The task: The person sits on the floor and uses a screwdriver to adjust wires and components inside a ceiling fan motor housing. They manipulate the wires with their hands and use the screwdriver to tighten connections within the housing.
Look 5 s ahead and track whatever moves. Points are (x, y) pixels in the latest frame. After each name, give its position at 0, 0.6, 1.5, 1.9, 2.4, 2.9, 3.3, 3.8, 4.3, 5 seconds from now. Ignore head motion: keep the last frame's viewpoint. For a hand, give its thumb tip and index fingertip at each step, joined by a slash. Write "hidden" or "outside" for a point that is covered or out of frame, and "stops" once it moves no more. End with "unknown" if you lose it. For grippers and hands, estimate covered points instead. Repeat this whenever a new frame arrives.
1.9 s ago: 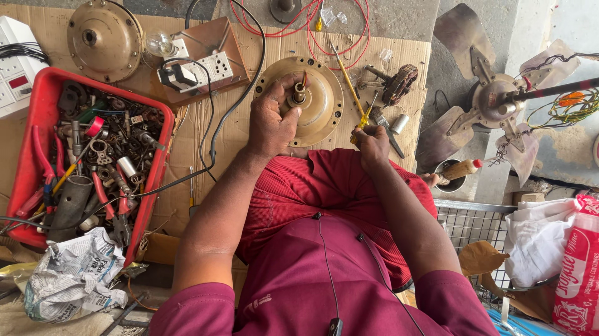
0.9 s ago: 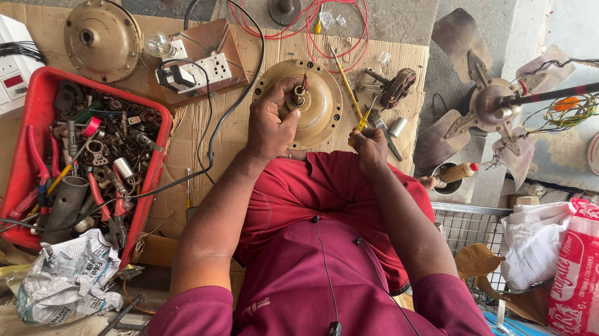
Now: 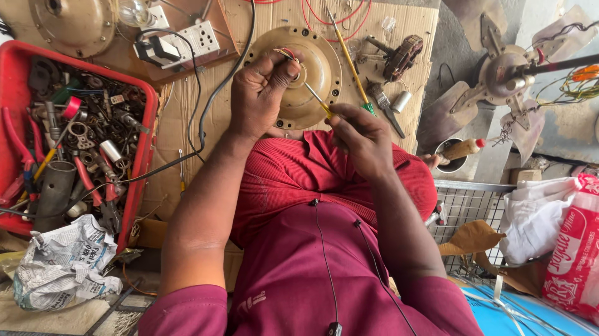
small yellow-handled screwdriver: (327, 109) (314, 96) (307, 113) (305, 110) (294, 113) (319, 99) (314, 99) (320, 86) stops
left hand: (294, 67)/(299, 57) (295, 64)/(307, 57) (301, 64)/(301, 53) (295, 65)/(300, 59) (295, 68)/(295, 56) (293, 68)/(297, 60) (292, 67)/(298, 57) (291, 64)/(301, 60) (308, 67)/(292, 55) (302, 63)/(290, 58)
right hand: (338, 121)/(333, 110) (323, 107)/(318, 97) (321, 105)/(309, 100) (299, 115)/(303, 100) (295, 106)/(293, 109) (324, 110)/(322, 99) (319, 109)/(320, 97) (328, 90)/(330, 83) stops

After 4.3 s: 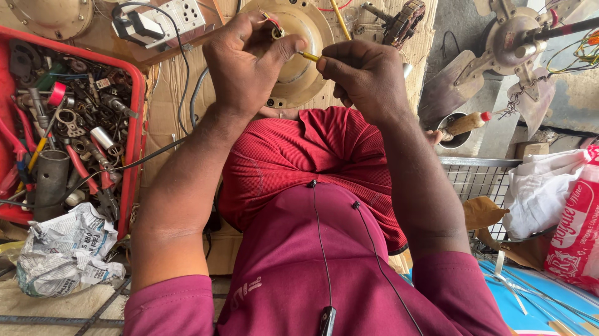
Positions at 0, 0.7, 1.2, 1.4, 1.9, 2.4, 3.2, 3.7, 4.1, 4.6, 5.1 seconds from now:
small yellow-handled screwdriver: (314, 58) (316, 58) (316, 66) (319, 63) (318, 64) (318, 67) (317, 64) (313, 71) (313, 71) (304, 76) (313, 68)
left hand: (298, 39)/(281, 26) (292, 35)/(279, 30) (293, 37)/(277, 28) (292, 35)/(273, 36) (290, 35)/(279, 37) (293, 35)/(274, 38) (292, 35)/(276, 33) (291, 38)/(279, 33) (288, 49)/(277, 26) (275, 55)/(277, 36) (278, 56)/(280, 42)
right hand: (321, 62)/(323, 57) (320, 64)/(324, 56) (319, 74)/(320, 60) (320, 73)/(321, 60) (320, 69)/(320, 56) (319, 77)/(319, 63) (324, 75)/(320, 60) (324, 67)/(318, 71) (325, 64)/(315, 67) (312, 75)/(300, 71) (314, 79)/(307, 62)

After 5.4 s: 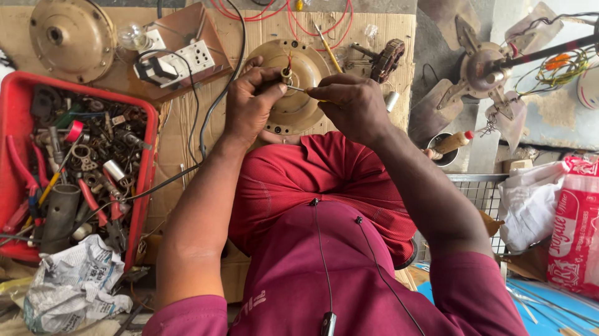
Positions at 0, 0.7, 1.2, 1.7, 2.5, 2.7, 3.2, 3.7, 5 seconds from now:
small yellow-handled screwdriver: (313, 93) (318, 98) (315, 100) (314, 97) (312, 105) (314, 106) (315, 105) (316, 103) (313, 137)
left hand: (283, 85)/(287, 74) (292, 88)/(291, 77) (290, 85)/(291, 76) (290, 90)/(291, 76) (286, 89)/(286, 82) (286, 87)/(284, 87) (285, 87)/(281, 80) (286, 93)/(282, 91) (276, 96)/(266, 88)
right hand: (320, 103)/(311, 92) (318, 105)/(310, 93) (312, 102)/(301, 87) (316, 106)/(303, 89) (321, 113)/(303, 95) (321, 120)/(305, 100) (320, 119)/(305, 99) (320, 115)/(305, 97) (316, 145)/(299, 136)

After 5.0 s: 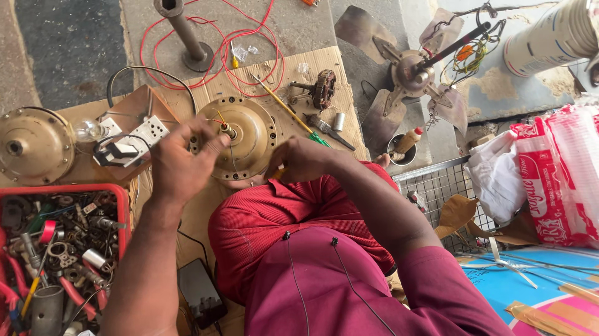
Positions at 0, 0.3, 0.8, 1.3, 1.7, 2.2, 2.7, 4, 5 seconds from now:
small yellow-handled screwdriver: (278, 173) (284, 132) (262, 127) (290, 153) (305, 142) (266, 145) (259, 144) (256, 158) (261, 147)
left hand: (231, 146)/(221, 142) (230, 127)/(226, 119) (239, 124)/(235, 118) (240, 122)/(236, 112) (236, 124)/(233, 114) (234, 124)/(232, 114) (236, 124)/(233, 115) (235, 128)/(230, 120) (236, 140)/(227, 117)
right hand: (283, 179)/(265, 175) (286, 141)/(282, 129) (240, 135)/(242, 144) (270, 156)/(275, 160) (289, 154)/(290, 145) (271, 152)/(269, 141) (261, 150)/(260, 140) (262, 146)/(250, 154) (266, 152)/(262, 143)

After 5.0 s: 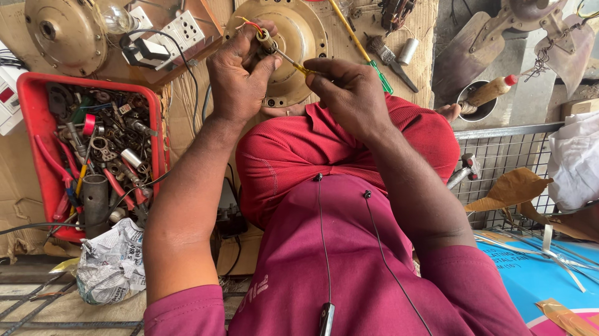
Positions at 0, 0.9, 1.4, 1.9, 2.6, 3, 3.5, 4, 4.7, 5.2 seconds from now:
small yellow-handled screwdriver: (304, 70) (294, 72) (292, 74) (288, 81) (291, 68) (290, 85) (300, 74) (293, 70) stops
left hand: (277, 57)/(270, 24) (272, 40)/(275, 25) (272, 39)/(276, 25) (275, 41)/(275, 28) (275, 39)/(277, 30) (279, 41)/(273, 29) (271, 40)/(276, 23) (274, 42)/(276, 25) (279, 41)/(276, 23) (281, 41)/(268, 28)
right hand: (310, 78)/(306, 65) (294, 81)/(294, 68) (299, 77)/(290, 71) (294, 67)/(279, 82) (292, 71)/(288, 78) (298, 66)/(281, 76) (303, 79)/(302, 72) (292, 74)/(292, 68) (297, 75)/(289, 76) (288, 78)/(293, 63)

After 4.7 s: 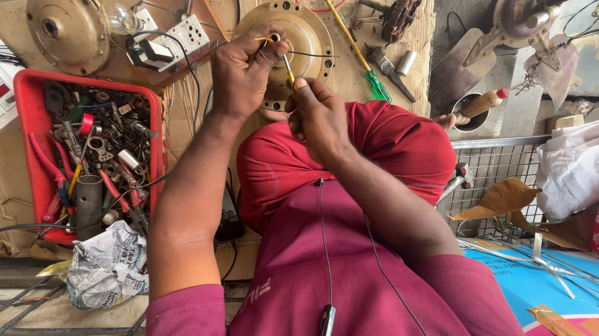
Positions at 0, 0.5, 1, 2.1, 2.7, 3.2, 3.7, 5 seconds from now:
small yellow-handled screwdriver: (293, 81) (296, 80) (305, 64) (299, 42) (310, 38) (312, 37) (315, 36) (317, 47)
left hand: (285, 47)/(282, 31) (287, 47)/(274, 35) (286, 44)/(274, 37) (277, 48)/(279, 38) (281, 46)/(283, 31) (288, 44)/(287, 34) (292, 43)/(290, 34) (297, 44)/(292, 31)
right hand: (300, 82)/(292, 82) (291, 83)/(297, 69) (305, 72)/(302, 64) (289, 48)/(291, 44) (293, 46)/(293, 44) (299, 44)/(306, 45) (303, 41)/(304, 45) (307, 50)/(315, 48)

